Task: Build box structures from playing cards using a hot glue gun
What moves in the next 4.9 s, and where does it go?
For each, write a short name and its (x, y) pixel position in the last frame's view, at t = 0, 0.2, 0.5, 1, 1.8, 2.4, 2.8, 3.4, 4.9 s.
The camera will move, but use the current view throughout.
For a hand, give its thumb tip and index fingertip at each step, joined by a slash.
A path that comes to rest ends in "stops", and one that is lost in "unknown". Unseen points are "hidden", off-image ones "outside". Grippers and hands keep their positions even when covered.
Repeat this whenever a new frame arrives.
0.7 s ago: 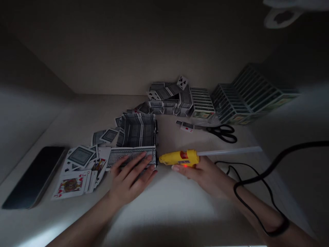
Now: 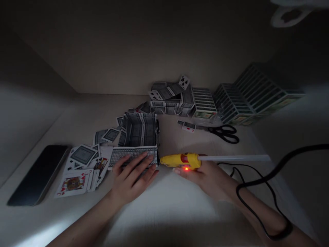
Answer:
yellow hot glue gun: (185, 161) (186, 162) (186, 163) (221, 146) (226, 136) stops
long open playing-card box: (138, 140) (138, 140) (138, 140) (138, 140) (138, 140) (138, 142) (138, 143) (140, 131) (122, 103)
left hand: (154, 169)/(154, 170) (154, 169)/(154, 170) (155, 169)/(154, 170) (154, 170)/(154, 169) (153, 173)/(155, 169) (162, 148)/(146, 158) (161, 149)/(149, 158) (152, 131)/(150, 142) (144, 113)/(133, 132)
right hand: (175, 170)/(170, 165) (176, 172)/(172, 170) (177, 173)/(173, 171) (206, 145)/(209, 149) (225, 137)/(227, 150) (157, 178)/(160, 154) (150, 180)/(157, 152) (152, 166)/(155, 133) (151, 119)/(152, 100)

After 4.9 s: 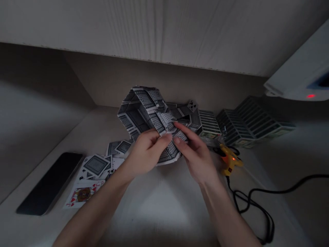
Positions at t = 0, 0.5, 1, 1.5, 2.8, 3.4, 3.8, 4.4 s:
long open playing-card box: (151, 123) (154, 124) (152, 121) (149, 119) (145, 114) (145, 115) stops
left hand: (171, 135)/(159, 149) (172, 136)/(176, 132) (170, 130)/(171, 133) (170, 132)/(173, 131) (170, 134)/(169, 134) (170, 134)/(169, 134) (170, 133)/(169, 135) (170, 135)/(169, 130)
right hand: (176, 140)/(175, 124) (173, 142)/(175, 127) (175, 139)/(178, 125) (172, 143)/(178, 127) (172, 145)/(175, 129) (172, 144)/(177, 131) (171, 144)/(177, 133) (171, 145)/(176, 134)

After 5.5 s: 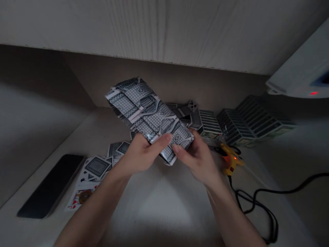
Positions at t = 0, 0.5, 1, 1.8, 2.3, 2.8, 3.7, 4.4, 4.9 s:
long open playing-card box: (149, 119) (148, 118) (149, 117) (148, 120) (150, 119) (152, 122) (128, 118) (130, 123) (133, 120)
left hand: (173, 135)/(175, 136) (172, 135)/(174, 129) (171, 136)/(174, 135) (177, 142)/(181, 131) (175, 141)/(178, 129) (176, 138)/(177, 131) (167, 133)/(166, 133) (172, 138)/(175, 145) (172, 136)/(174, 147)
right hand: (172, 146)/(178, 134) (172, 145)/(178, 134) (173, 146)/(178, 134) (174, 146)/(178, 135) (175, 145)/(179, 133) (179, 142)/(177, 129) (176, 143)/(178, 153) (176, 142)/(183, 152) (176, 140)/(184, 153)

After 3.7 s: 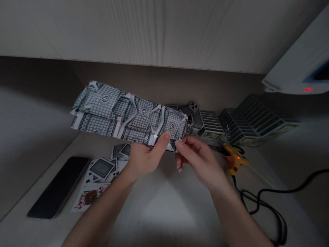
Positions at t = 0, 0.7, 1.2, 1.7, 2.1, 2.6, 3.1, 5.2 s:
long open playing-card box: (131, 119) (133, 124) (135, 122) (135, 124) (136, 123) (135, 122) (134, 122) (141, 120)
left hand: (169, 133)/(167, 133) (173, 138)/(177, 145) (173, 136)/(176, 147) (175, 138)/(179, 140) (175, 137)/(178, 138) (175, 137)/(176, 137) (175, 138)/(178, 140) (172, 132)/(167, 139)
right hand: (177, 142)/(180, 152) (177, 142)/(184, 151) (177, 140)/(185, 152) (180, 140)/(189, 153) (180, 139)/(189, 154) (180, 139)/(189, 154) (180, 139)/(189, 154) (187, 134)/(185, 161)

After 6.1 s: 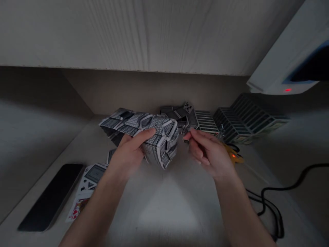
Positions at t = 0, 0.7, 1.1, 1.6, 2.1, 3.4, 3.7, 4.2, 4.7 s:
yellow hot glue gun: (232, 155) (232, 155) (232, 155) (232, 155) (232, 155) hidden (232, 153) (215, 157) (210, 162)
long open playing-card box: (142, 132) (150, 150) (151, 153) (151, 156) (151, 154) (152, 151) stops
left hand: (156, 128)/(154, 131) (157, 123)/(167, 127) (171, 137)/(172, 136) (176, 144)/(174, 145) (177, 146)/(173, 148) (183, 164)/(172, 142) (173, 166)/(174, 147) (172, 172)/(181, 147) (175, 162)/(168, 138)
right hand: (191, 129)/(185, 139) (173, 146)/(176, 127) (175, 144)/(177, 128) (175, 148)/(170, 141) (184, 143)/(183, 140) unknown

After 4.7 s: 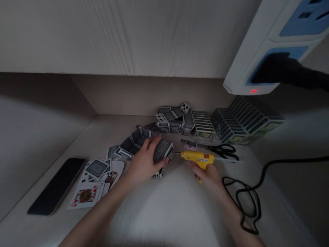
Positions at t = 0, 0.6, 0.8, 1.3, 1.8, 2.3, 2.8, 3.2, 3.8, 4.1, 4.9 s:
yellow hot glue gun: (200, 160) (195, 153) (197, 155) (200, 158) (199, 155) (200, 154) (197, 153) stops
left hand: (167, 159)/(162, 136) (170, 155)/(168, 151) (170, 154)/(169, 152) (168, 154)/(169, 151) (168, 152)/(169, 150) stops
right hand: (189, 162)/(193, 167) (184, 155)/(187, 160) (184, 159)/(187, 159) (189, 160)/(189, 157) (190, 156)/(190, 163) (192, 158)/(190, 160) (191, 156)/(190, 162) (191, 155)/(192, 166) (191, 156)/(193, 168) (190, 157)/(193, 169) (190, 158)/(193, 171)

